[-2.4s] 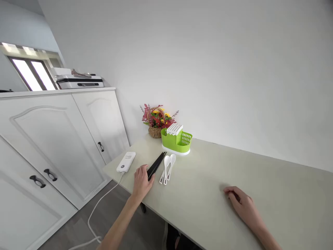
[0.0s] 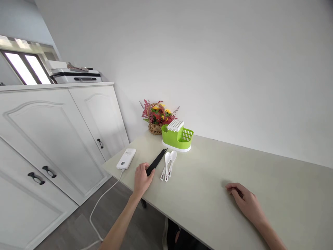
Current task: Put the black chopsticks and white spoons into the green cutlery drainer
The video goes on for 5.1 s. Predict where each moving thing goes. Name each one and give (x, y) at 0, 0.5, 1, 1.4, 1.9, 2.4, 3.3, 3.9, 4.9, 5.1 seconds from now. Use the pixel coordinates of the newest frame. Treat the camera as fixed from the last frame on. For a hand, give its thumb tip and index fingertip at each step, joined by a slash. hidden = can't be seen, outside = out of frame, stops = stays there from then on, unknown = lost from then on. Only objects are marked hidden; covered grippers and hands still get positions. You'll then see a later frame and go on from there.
black chopsticks: (156, 162) (157, 162) (157, 161) (157, 160) (155, 164) (154, 165) (152, 155) (159, 150) (219, 164) (219, 169)
left hand: (153, 169)/(150, 167) (153, 169)/(150, 167) (155, 168)/(153, 162) (155, 169)/(153, 162) (156, 167)/(155, 161) (159, 165)/(158, 158) (153, 161)/(154, 155) (163, 140)/(161, 148) (218, 173)/(218, 172) (217, 178)/(216, 166)
right hand: (232, 190)/(227, 187) (232, 190)/(227, 188) (232, 189)/(227, 189) (232, 189)/(227, 188) (232, 189)/(227, 189) (232, 189)/(227, 189) (232, 189)/(227, 188) (232, 188)/(227, 188) (219, 163)/(215, 153) (214, 160)/(210, 163)

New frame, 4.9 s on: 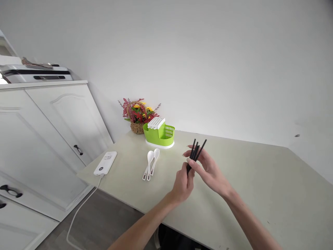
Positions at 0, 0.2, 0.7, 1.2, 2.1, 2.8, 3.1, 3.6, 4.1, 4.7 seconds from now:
black chopsticks: (192, 160) (192, 165) (183, 172) (188, 173) (190, 176) (190, 183) stops
bunch of white spoons: (151, 164) (151, 164) (151, 164) (151, 164) (151, 164) (151, 164) (152, 161) (152, 157) (199, 165) (216, 176)
left hand: (193, 169)/(194, 167) (193, 174)/(192, 162) (186, 181)/(187, 167) (187, 187)/(188, 188) (188, 197)/(190, 180) (190, 198)/(188, 180) (154, 167)/(148, 162) (152, 164)/(151, 162) (199, 173)/(198, 175) (218, 192)/(219, 191)
right hand: (189, 160)/(187, 150) (184, 158)/(182, 161) (178, 162)/(182, 176) (185, 159)/(187, 172) unknown

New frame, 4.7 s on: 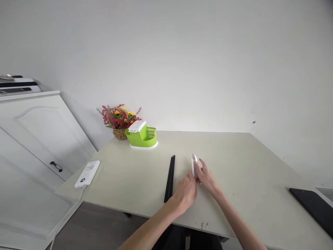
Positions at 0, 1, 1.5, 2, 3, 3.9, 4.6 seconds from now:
bunch of white spoons: (194, 169) (192, 170) (191, 172) (194, 171) (198, 175) (200, 180) (200, 180)
green cutlery drainer: (142, 135) (142, 135) (142, 135) (142, 135) (142, 135) (146, 137) (190, 141)
left hand: (195, 181)/(196, 181) (192, 175)/(193, 178) (194, 172)/(193, 178) (196, 178)/(195, 180) (201, 180)/(197, 179) (148, 129)/(146, 125) (199, 133)/(198, 129)
right hand: (195, 162)/(197, 160) (200, 160)/(201, 160) (197, 161)/(196, 162) (192, 164)/(194, 164) (201, 167)/(201, 167) (223, 187)/(223, 177) (224, 187)/(222, 181)

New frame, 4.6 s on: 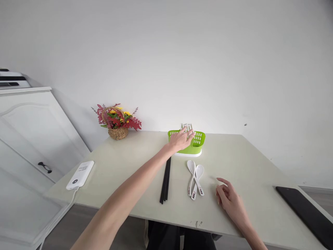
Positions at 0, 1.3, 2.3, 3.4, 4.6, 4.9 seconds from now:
black chopsticks: hidden (164, 183) (148, 181) (161, 172) (165, 172) (168, 165)
left hand: (195, 134)/(193, 131) (162, 178)/(160, 179) (144, 183)/(144, 185) (161, 176)/(162, 177) (163, 188)/(162, 189) (160, 186)/(160, 186)
right hand: (217, 186)/(216, 181) (214, 178)/(214, 176) (197, 157)/(196, 149) (158, 159)/(163, 165) (160, 159)/(165, 166) (164, 146)/(170, 155)

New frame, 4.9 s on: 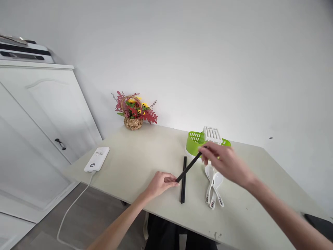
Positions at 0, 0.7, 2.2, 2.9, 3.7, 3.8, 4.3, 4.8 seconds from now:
black chopsticks: (190, 165) (201, 128) stops
black chopsticks: hidden hidden (182, 176) (176, 175) (171, 154) (170, 157) (169, 160) (170, 149)
left hand: (180, 185)/(178, 184) (172, 173)/(172, 178) (182, 177)/(180, 180) (178, 176)/(171, 184) (166, 166)/(165, 170) (167, 166)/(166, 170) (171, 152)/(173, 150) (172, 137)/(171, 140)
right hand: (202, 147)/(205, 158) (206, 114)/(208, 119) (234, 194)/(232, 200) (234, 196)/(232, 201) (166, 154)/(165, 161) (166, 156)/(165, 164) (166, 160)/(166, 167) (172, 163)/(173, 171)

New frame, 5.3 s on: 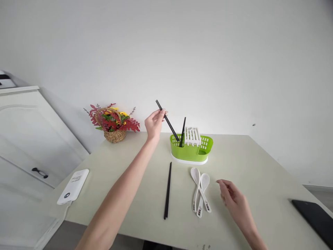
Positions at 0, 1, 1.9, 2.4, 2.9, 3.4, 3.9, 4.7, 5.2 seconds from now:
black chopsticks: (168, 190) (168, 190) (159, 181) (160, 180) (161, 179) (165, 190) (174, 188) (149, 132) (178, 128)
black chopsticks: (168, 121) (181, 132) stops
left hand: (165, 109)/(164, 110) (181, 125)/(180, 126) (157, 182)/(159, 183) (161, 182)/(161, 185) (162, 185)/(163, 182) (166, 189)/(166, 188) (173, 184)/(174, 184) (151, 132)/(152, 132) (182, 129)/(178, 130)
right hand: (221, 185)/(218, 184) (224, 189)/(221, 192) (223, 190)/(222, 194) (222, 196)/(219, 198) (185, 213)/(183, 217) (177, 207)/(171, 208) (184, 205)/(177, 204) (213, 195)/(207, 188) (221, 195)/(217, 195)

